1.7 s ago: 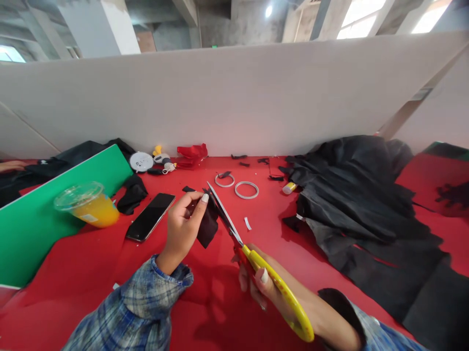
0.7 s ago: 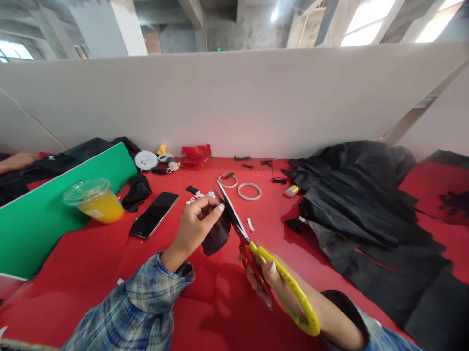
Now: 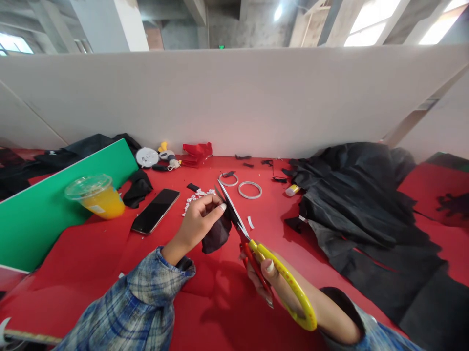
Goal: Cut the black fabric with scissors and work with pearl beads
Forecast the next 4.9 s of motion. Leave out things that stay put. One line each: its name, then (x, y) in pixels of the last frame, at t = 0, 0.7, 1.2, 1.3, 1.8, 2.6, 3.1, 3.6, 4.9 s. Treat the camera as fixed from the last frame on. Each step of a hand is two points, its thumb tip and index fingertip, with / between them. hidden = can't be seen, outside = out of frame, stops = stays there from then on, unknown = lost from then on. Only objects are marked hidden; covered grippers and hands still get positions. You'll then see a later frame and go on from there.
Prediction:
scissors with yellow and red handles: (251, 244) (249, 244) (282, 210) (282, 214) (277, 219) (291, 220) stops
small black fabric cutout: (217, 231) (217, 230) (233, 253) (234, 263) (226, 278) (144, 287) (248, 287) (240, 282) (237, 268)
left hand: (226, 205)/(222, 213) (227, 205)/(223, 211) (240, 239)/(245, 223) (240, 245)/(243, 231) (235, 268)/(244, 244) (158, 275)/(177, 260) (240, 294)/(272, 256) (239, 350)/(243, 299) (225, 223)/(220, 224)
right hand: (263, 261)/(251, 277) (256, 257)/(254, 276) (271, 220)/(282, 225) (276, 223)/(287, 223) (281, 229)/(292, 227) (247, 296)/(234, 284) (297, 293)/(282, 281) (259, 329)/(255, 284) unknown

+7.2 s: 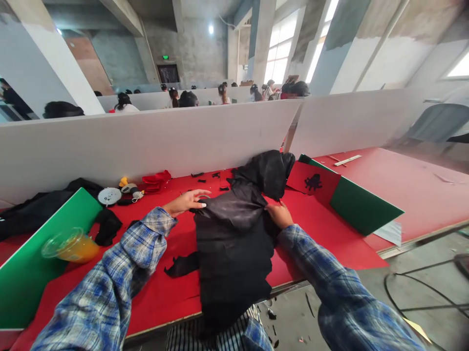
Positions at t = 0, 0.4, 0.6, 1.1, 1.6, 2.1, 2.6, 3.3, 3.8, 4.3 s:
large black fabric sheet: (233, 249) (251, 218) (261, 201) (245, 211) (258, 209) (253, 207) (231, 226) (214, 249) stops
left hand: (206, 204)/(211, 192) (210, 167)/(213, 155) (227, 162)/(229, 137) (235, 173)/(224, 159) (235, 199)/(231, 207) (215, 199)/(217, 206) (203, 177)/(203, 186) (199, 208)/(195, 215) (185, 213)/(168, 230) (182, 221)/(189, 231)
right hand: (267, 207)/(264, 210) (299, 156)/(296, 159) (312, 135)/(311, 138) (253, 171)/(247, 170) (305, 170)/(302, 161) (300, 170)/(294, 162) (259, 197)/(250, 181) (234, 196)/(231, 200) (248, 214)/(246, 217) (249, 233)/(238, 211)

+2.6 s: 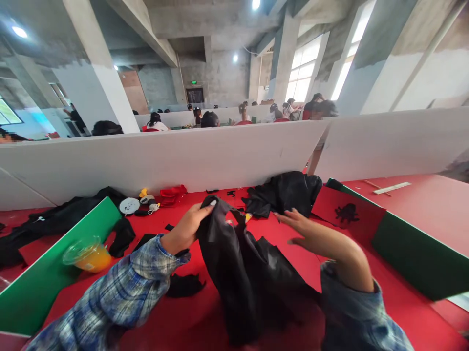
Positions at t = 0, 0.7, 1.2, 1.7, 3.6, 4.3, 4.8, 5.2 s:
large black fabric sheet: (245, 273) (223, 300) (224, 298) (226, 300) (204, 273) (207, 280) (205, 303) (201, 304)
left hand: (217, 203)/(217, 212) (210, 240)/(205, 246) (195, 244)/(175, 259) (191, 252)/(197, 263) (172, 253)/(164, 278) (165, 223)/(156, 244) (174, 241)/(164, 258) (161, 230)/(160, 248)
right hand: (280, 231)/(270, 209) (250, 228)/(246, 231) (265, 247)/(262, 251) (266, 277)/(254, 245) (260, 297)/(278, 288) (277, 244)/(290, 268) (255, 263)/(271, 274) (254, 273)/(262, 281)

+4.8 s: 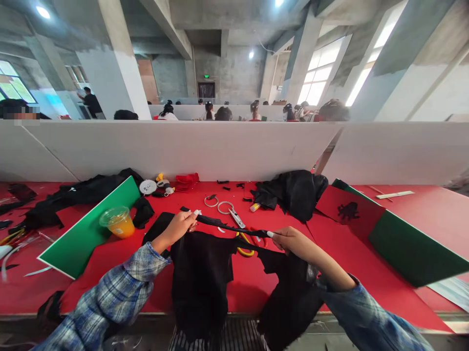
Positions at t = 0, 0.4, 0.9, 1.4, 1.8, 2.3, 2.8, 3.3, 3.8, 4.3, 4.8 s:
large black fabric sheet: (231, 255) (232, 249) (214, 250) (199, 265) (201, 268) (196, 257) (213, 257) (209, 241) (227, 207) (230, 230) (245, 229)
left hand: (202, 211)/(192, 225) (191, 202)/(188, 217) (187, 192)/(185, 196) (178, 184)/(176, 181) (183, 176)/(185, 174) (174, 181)/(174, 179) (187, 184)/(185, 184) (184, 181)/(184, 182) (181, 199)/(176, 195) (202, 220)/(197, 228) (213, 205)/(213, 198)
right hand: (268, 236)/(282, 246) (271, 237)/(276, 247) (241, 248)/(245, 252) (210, 258)/(212, 268) (209, 264)/(216, 268) (214, 259)/(216, 274) (242, 281)/(245, 297) (250, 313)/(249, 345) (304, 224)/(304, 224) (250, 246)/(252, 246) (240, 242)/(246, 237)

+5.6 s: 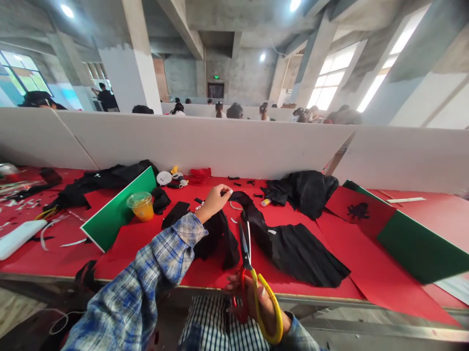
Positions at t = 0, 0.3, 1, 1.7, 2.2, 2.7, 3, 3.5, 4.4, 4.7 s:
scissors with yellow and red handles: (248, 267) (247, 260) (247, 250) (223, 220) (185, 203) (210, 197) (275, 230) (328, 242) (358, 231) (344, 234)
large black fabric sheet: (271, 239) (279, 250) (284, 251) (301, 250) (292, 220) (327, 194) stops
black fabric offcut: hidden hidden hidden (209, 257) (209, 257) (209, 257) (209, 257) (300, 259) (302, 246) (298, 234)
left hand: (231, 192)/(231, 194) (233, 207)/(234, 208) (227, 214)/(227, 205) (234, 260)/(235, 223) (199, 228)/(201, 214) (223, 237)/(213, 202) (268, 266)/(262, 218) (317, 194)/(294, 186) (281, 217)/(284, 215) (281, 239)/(280, 218)
right hand: (256, 286)/(233, 279) (252, 264)/(231, 266) (249, 246)/(239, 269) (234, 232)/(228, 225) (304, 190)/(297, 193) (277, 215)/(264, 205) (261, 236)/(259, 229) (320, 246)/(316, 247) (339, 236)/(344, 243) unknown

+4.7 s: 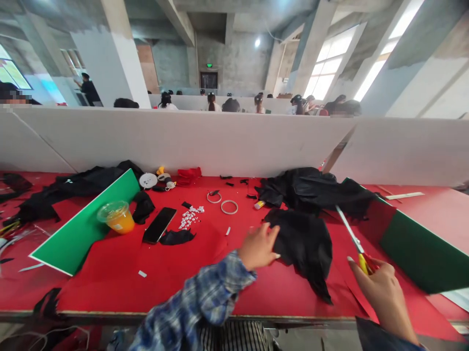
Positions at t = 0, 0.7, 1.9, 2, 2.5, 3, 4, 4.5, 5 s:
scissors with yellow and red handles: (346, 244) (316, 250) stops
small black fabric cutout: (177, 237) (196, 244) (215, 244) (216, 244) (208, 239) (191, 229) (189, 233) (185, 236) (190, 233)
small glue bottle with yellow label: (259, 205) (259, 205) (234, 215) (230, 220) (232, 223) (225, 230) (231, 235) (229, 240) (225, 241)
left hand: (276, 253)/(274, 228) (187, 261)/(201, 254) (212, 254)/(219, 249) (214, 251)/(219, 249) (200, 240)/(204, 233) (187, 226)/(188, 225) (187, 232)/(188, 228) (193, 238)/(187, 229) (192, 237)/(191, 229)

